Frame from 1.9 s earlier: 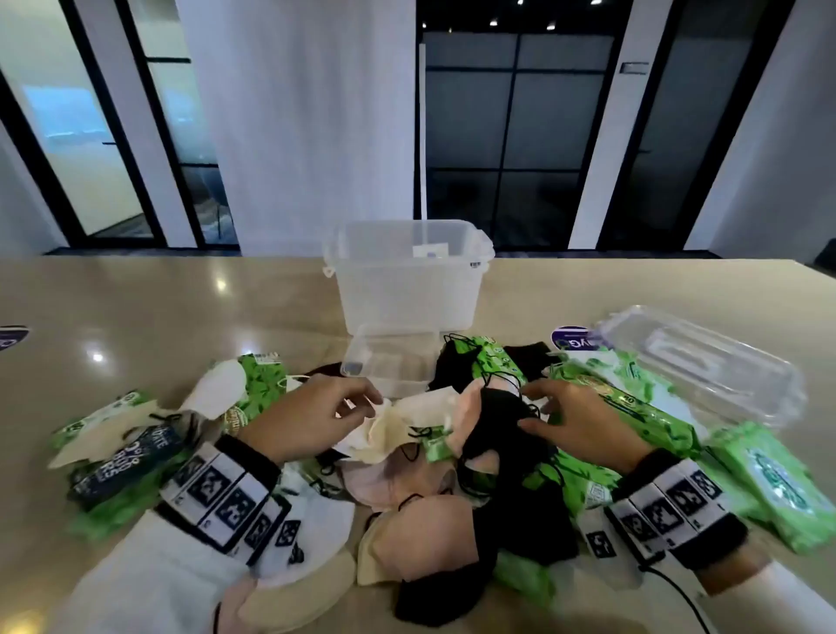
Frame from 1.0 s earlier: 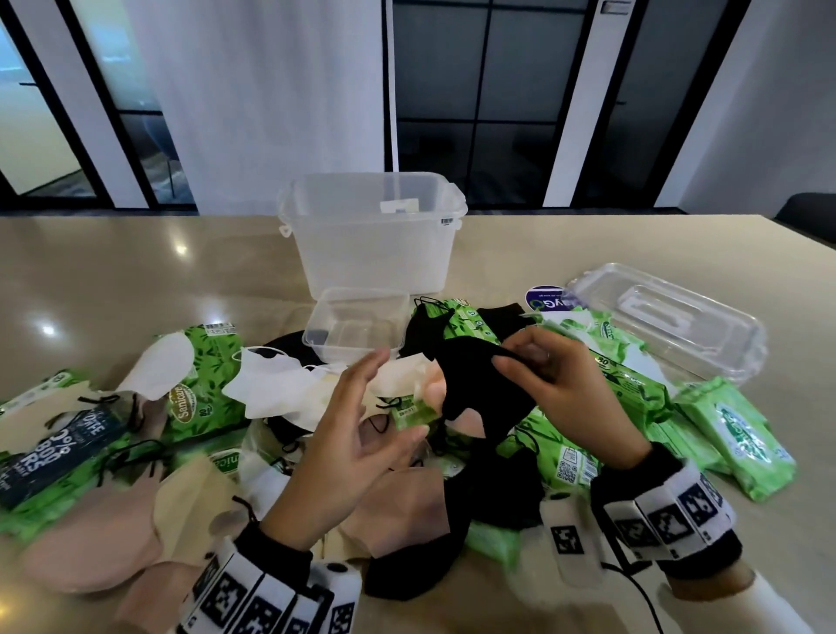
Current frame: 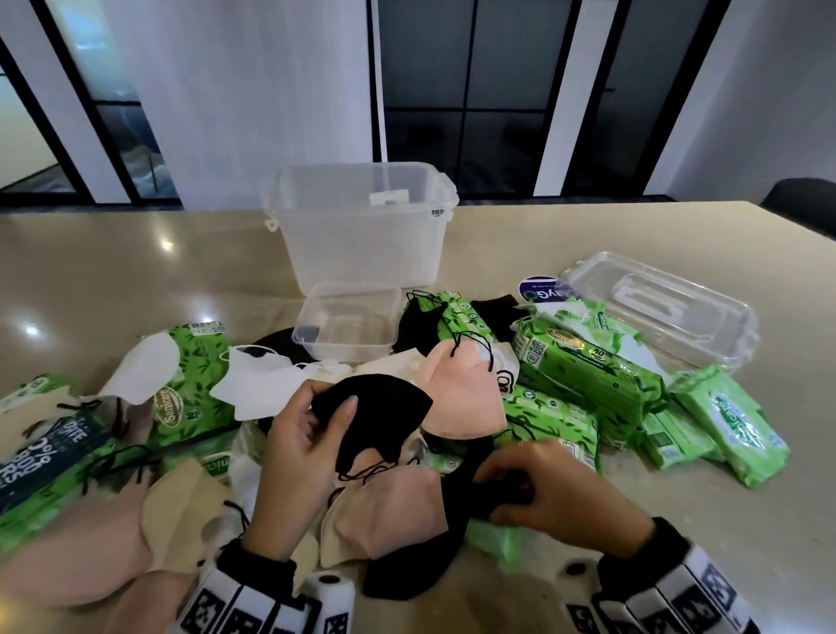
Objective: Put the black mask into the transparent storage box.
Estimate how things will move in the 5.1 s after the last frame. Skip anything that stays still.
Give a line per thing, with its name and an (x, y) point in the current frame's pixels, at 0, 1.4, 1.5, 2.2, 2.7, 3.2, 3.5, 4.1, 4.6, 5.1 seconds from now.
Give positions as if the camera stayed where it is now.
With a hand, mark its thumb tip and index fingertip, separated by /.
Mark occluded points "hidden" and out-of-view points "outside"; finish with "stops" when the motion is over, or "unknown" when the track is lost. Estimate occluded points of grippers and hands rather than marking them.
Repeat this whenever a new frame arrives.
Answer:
black mask: (372, 416) (387, 427) (386, 429) (300, 405) (297, 410) (306, 408) (303, 413) (320, 421) (331, 415) (363, 390)
black mask: (499, 492) (425, 441) (411, 441) hidden hidden hidden hidden hidden hidden hidden
black mask: (415, 565) (415, 565) (415, 565) (415, 565) (415, 565) (415, 565) (413, 493) (412, 400) (395, 412) (384, 383)
pink mask: (395, 510) (395, 510) (395, 510) (384, 519) (447, 356) stops
left hand: (353, 402)/(352, 399) (405, 413)/(391, 418) (402, 410)/(383, 403) (289, 389)/(287, 367) (282, 396)/(283, 375) (294, 395)/(301, 377) (290, 399)/(298, 379) (295, 404)/(312, 386) (318, 399)/(342, 382) (318, 356)/(362, 360)
right hand: (493, 509)/(477, 479) (440, 391)/(439, 414) (423, 422)/(430, 418) (434, 506)/(402, 488) (484, 347)/(492, 323) (450, 525)/(449, 473) (444, 447)/(425, 438) (467, 415)/(447, 392) (448, 376)/(449, 375) (398, 356)/(406, 359)

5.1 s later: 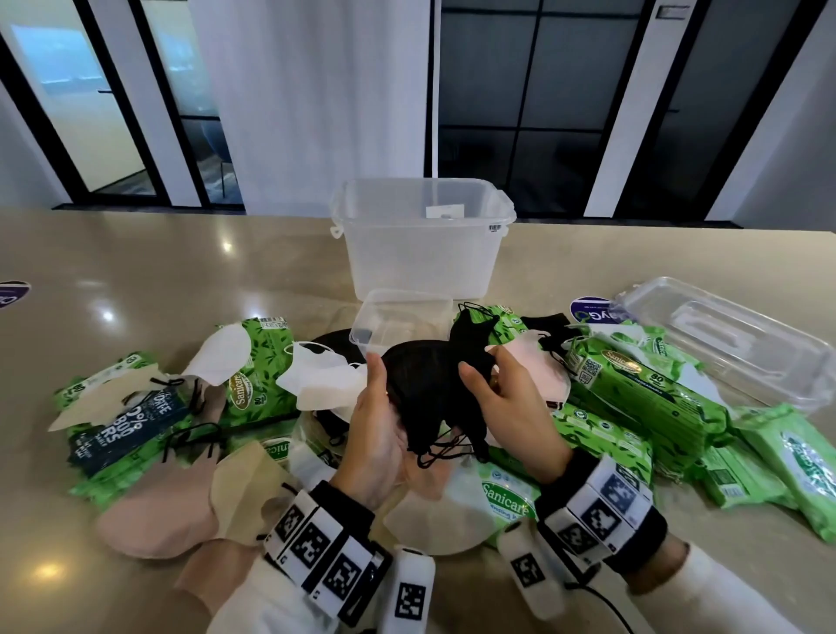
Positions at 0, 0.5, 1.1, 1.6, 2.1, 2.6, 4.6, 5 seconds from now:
black mask: (421, 390) (386, 363) (394, 321) (403, 343) (426, 361) (442, 355) (410, 334) (399, 340)
black mask: (470, 327) (470, 327) (469, 334) (488, 332) (471, 370) (465, 368) hidden hidden
black mask: (549, 328) (549, 328) (549, 328) (549, 328) (549, 328) hidden hidden (540, 307)
left hand: (383, 353)/(420, 361) (377, 349)/(385, 338) (384, 303)/(390, 300) (394, 321)/(402, 316) (426, 341)/(426, 319) (427, 332)/(430, 323) (403, 315)/(386, 336) (395, 321)/(384, 341)
right hand: (458, 359)/(464, 363) (475, 325)/(477, 317) (471, 332)/(486, 324) (497, 308)/(481, 308) (472, 343)/(466, 346) (476, 309)/(462, 338) unknown

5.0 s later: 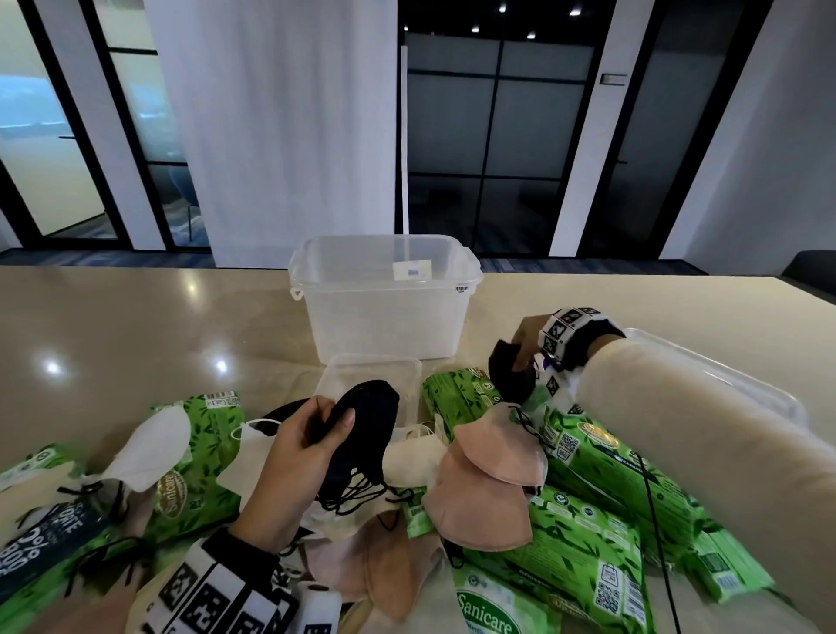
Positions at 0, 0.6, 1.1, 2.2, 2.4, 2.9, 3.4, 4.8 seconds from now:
black mask: (358, 431) (369, 454) (362, 462) (383, 464) (381, 469) (208, 489) (130, 522) (331, 497)
black mask: (512, 371) (455, 413) (438, 441) (391, 456) hidden hidden hidden hidden
black mask: hidden hidden hidden (277, 540) (277, 540) (287, 512) (296, 485) (474, 473)
left hand: (353, 410)/(340, 432) (358, 429)/(373, 415) (349, 433)/(371, 424) (352, 431)/(403, 435) (368, 430)/(414, 438) (192, 469)/(198, 448) (94, 507)/(104, 485) (311, 470)/(318, 456)
right hand: (516, 374)/(511, 366) (458, 413)/(464, 427) (431, 437)/(436, 435) (389, 463)/(381, 438) (373, 494)/(366, 449) (342, 519)/(333, 467) (290, 489)/(303, 494) (489, 453)/(491, 460)

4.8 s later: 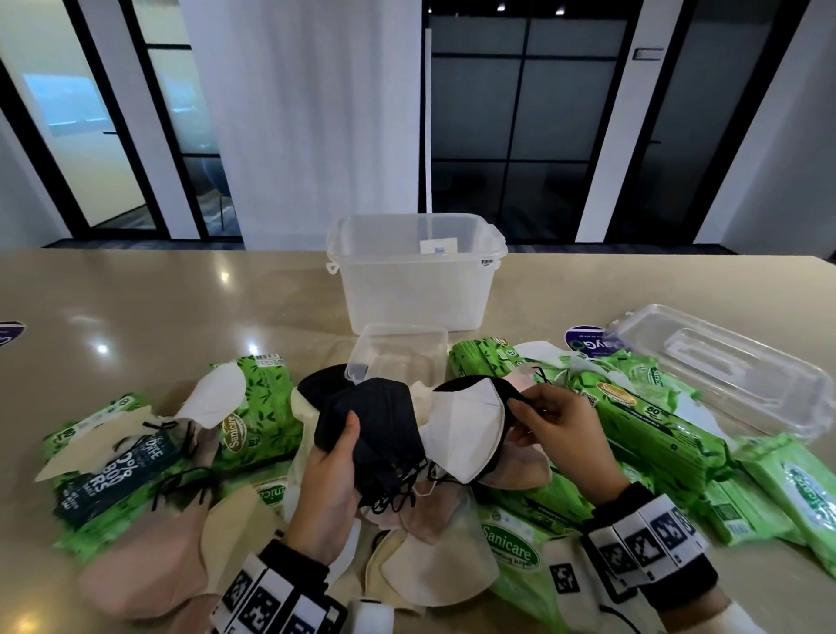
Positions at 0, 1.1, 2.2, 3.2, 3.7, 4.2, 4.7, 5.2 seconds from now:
black mask: (374, 431) (402, 416) (385, 341) (402, 365) stops
black mask: (499, 412) (413, 406) hidden hidden hidden hidden hidden hidden
black mask: (324, 384) (324, 384) (324, 384) (324, 384) (358, 409) (352, 402) (326, 374) (409, 423)
left hand: (356, 410)/(360, 400) (388, 406)/(410, 404) (393, 437)/(382, 390) (367, 476)/(381, 448) (367, 411)/(358, 410) (348, 412)/(330, 382) (325, 369)/(308, 349) (391, 387)/(379, 375)
right hand: (512, 403)/(515, 409) (408, 416)/(416, 417) (399, 328)/(401, 325) (459, 387)/(464, 368) (494, 425)/(485, 390) (480, 425)/(485, 389) stops

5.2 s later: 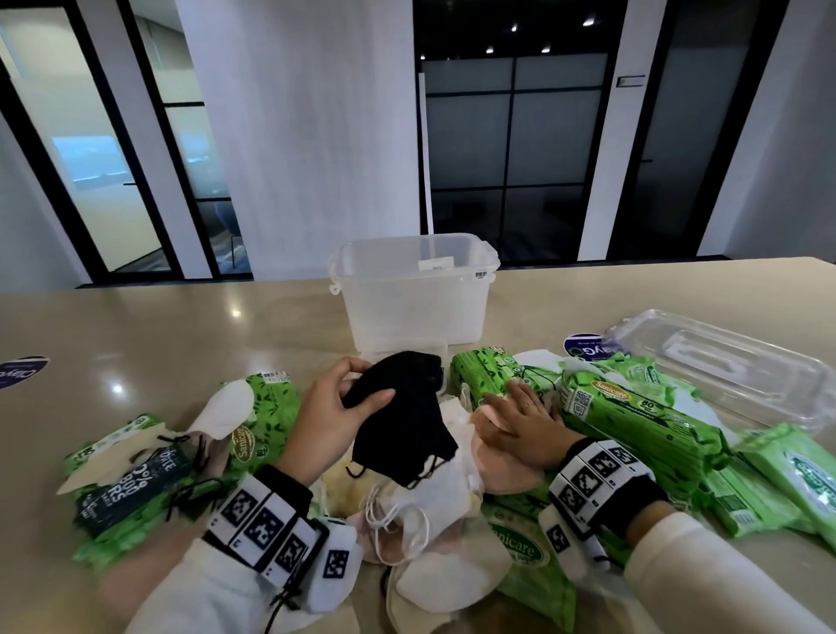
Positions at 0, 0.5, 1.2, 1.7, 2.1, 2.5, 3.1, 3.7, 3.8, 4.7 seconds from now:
black mask: (402, 416) (415, 445) (422, 487) (421, 471) (424, 481) (422, 441) (393, 323) (402, 354) (400, 358) (395, 366)
left hand: (389, 390)/(378, 380) (394, 401)/(401, 404) (419, 478)/(404, 477) (406, 431)/(396, 434) (423, 471)/(421, 443) (405, 410)/(405, 417) (374, 316)/(371, 328) (393, 365)/(389, 339) (387, 356)/(398, 339) (380, 365)/(376, 363)

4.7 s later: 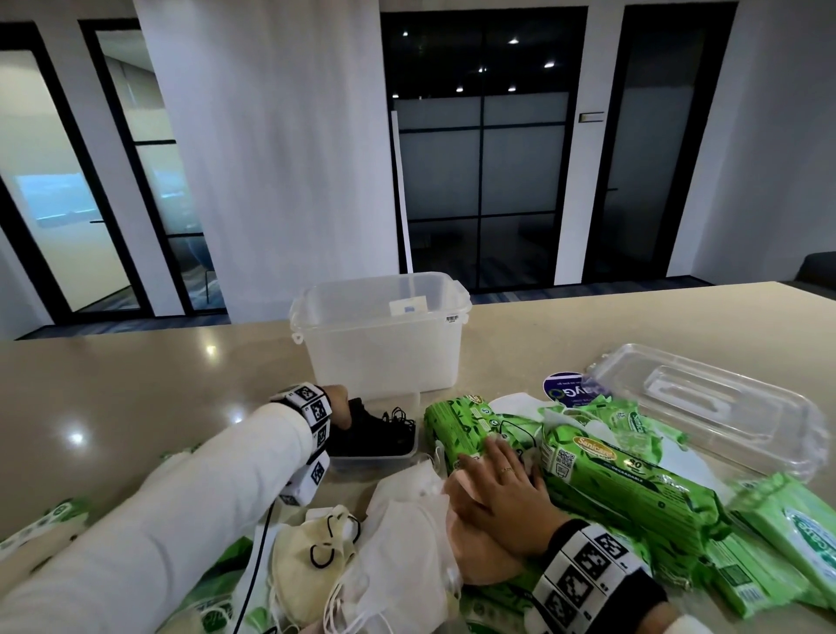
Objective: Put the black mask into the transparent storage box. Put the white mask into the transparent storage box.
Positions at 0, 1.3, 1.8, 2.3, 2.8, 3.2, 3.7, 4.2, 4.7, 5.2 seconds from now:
bunch of white and pale masks: (402, 549) (402, 549) (408, 560) (391, 523) (377, 505) (359, 502) (366, 533) (380, 546) (362, 524) (312, 508)
beige mask: hidden outside outside outside outside outside outside outside outside (377, 571)
small clear plastic container: (371, 434) (325, 464) stops
left hand: (344, 423)/(340, 420) (422, 610)/(407, 514) outside/(428, 520) (399, 566)/(412, 530) (332, 530)/(342, 478) (322, 512)/(327, 464) (292, 527)/(326, 492) (410, 545)/(385, 487) (347, 504)/(333, 481) (285, 490)/(257, 472)
right hand: (460, 497)/(456, 451) (452, 501)/(457, 455) (452, 502)/(459, 453) (466, 606)/(429, 538) (436, 561)/(412, 506) outside/(381, 607) (429, 527)/(430, 501) (421, 525)/(426, 505) outside (405, 525)/(413, 513)

